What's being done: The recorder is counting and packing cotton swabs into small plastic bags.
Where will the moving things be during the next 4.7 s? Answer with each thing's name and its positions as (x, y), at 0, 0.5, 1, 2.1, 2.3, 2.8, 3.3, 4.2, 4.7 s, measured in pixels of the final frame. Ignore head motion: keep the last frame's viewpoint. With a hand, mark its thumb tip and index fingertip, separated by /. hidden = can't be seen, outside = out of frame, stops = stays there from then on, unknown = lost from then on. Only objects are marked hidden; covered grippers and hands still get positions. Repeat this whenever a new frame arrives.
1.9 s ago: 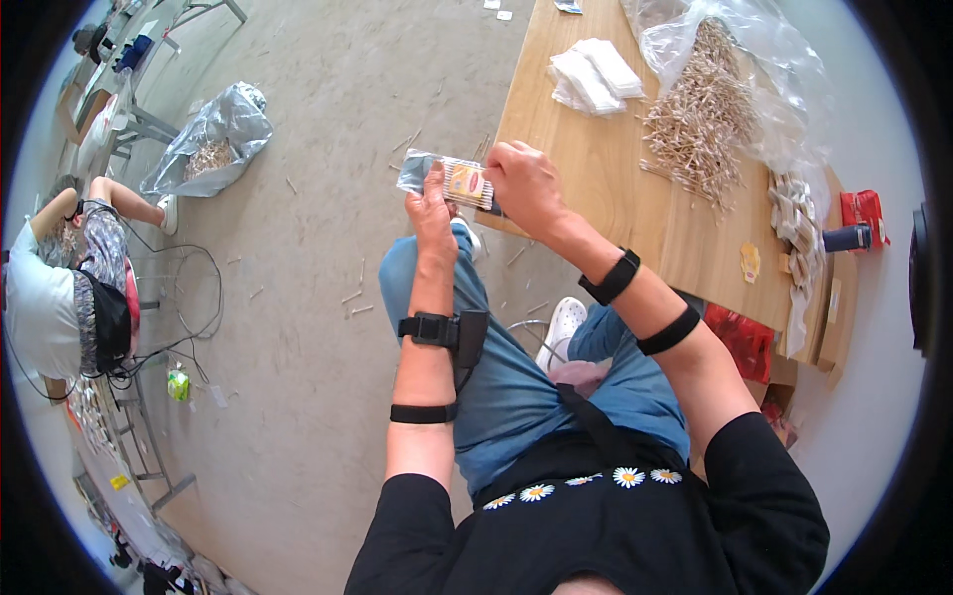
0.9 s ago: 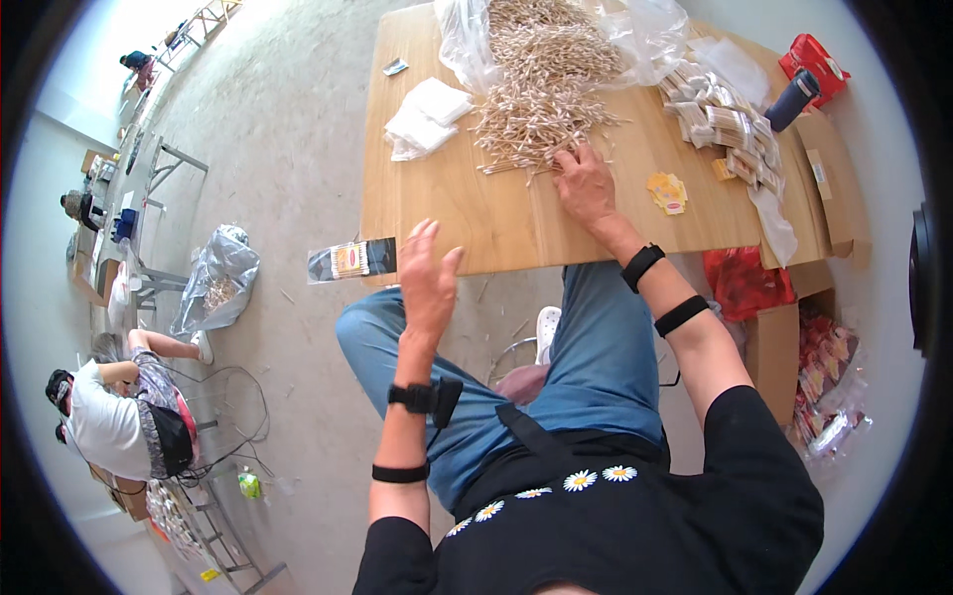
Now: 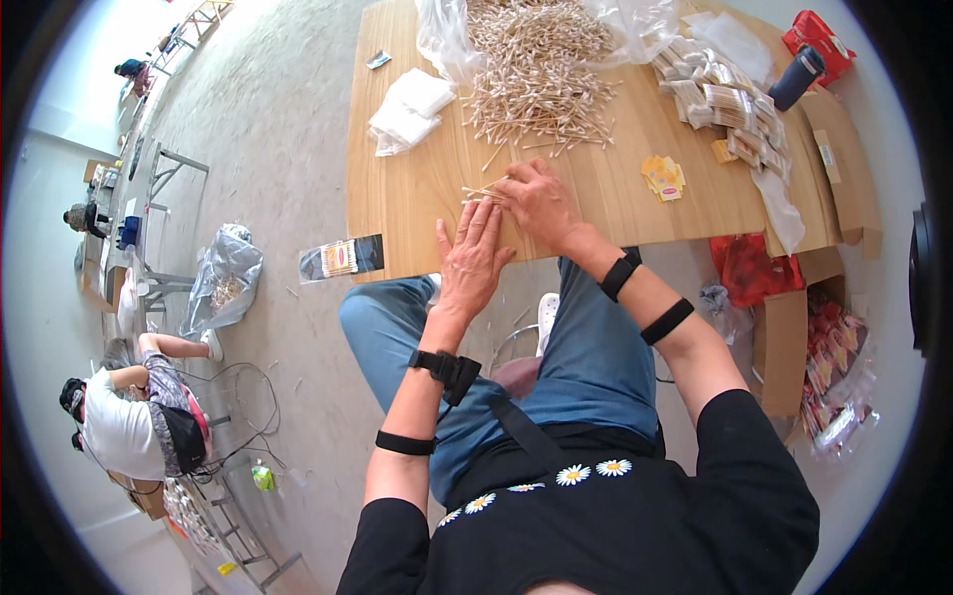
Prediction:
small bunch of wooden cotton swabs: (487, 193) (488, 201) (484, 209) (482, 209) (481, 209) (487, 213) (485, 214) stops
left hand: (508, 253)/(496, 209) (511, 254)/(491, 210) (518, 263)/(491, 213) (518, 276)/(496, 213) stops
right hand: (508, 200)/(501, 191) (521, 192)/(514, 184) (508, 208)/(510, 204) (509, 202)/(508, 196) (506, 205)/(504, 199) (540, 191)/(544, 188) (521, 194)/(514, 187) (487, 168)/(488, 159) (550, 151)/(547, 144)

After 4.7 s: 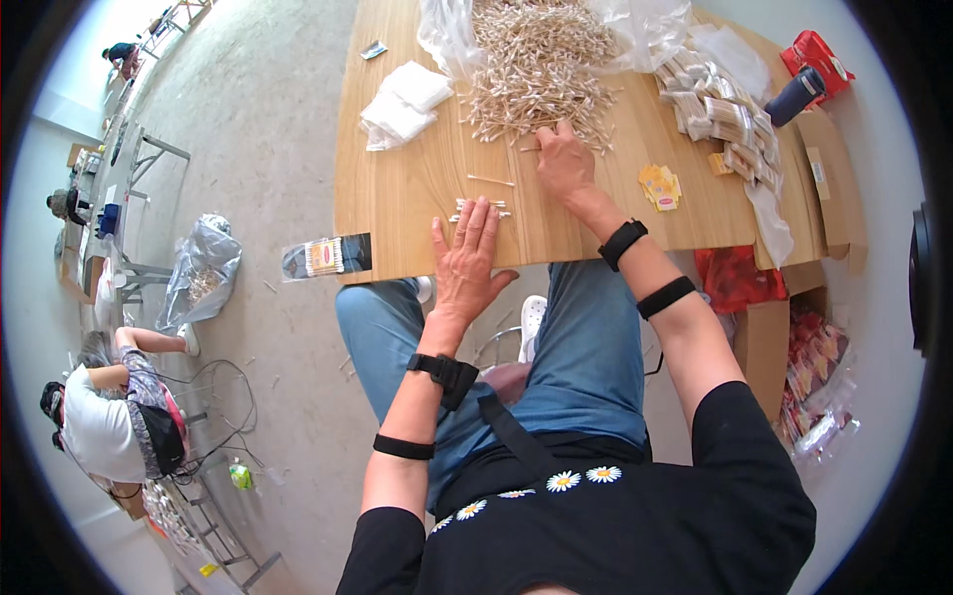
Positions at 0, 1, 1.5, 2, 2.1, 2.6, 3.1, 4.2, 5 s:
right hand: (546, 153)/(543, 146) (496, 192)/(495, 191) (544, 175)/(545, 177) (558, 167)/(558, 170) (564, 175)/(565, 175) (551, 159)/(545, 156) (557, 137)/(561, 138) (516, 183)/(515, 182) (524, 170)/(520, 167)

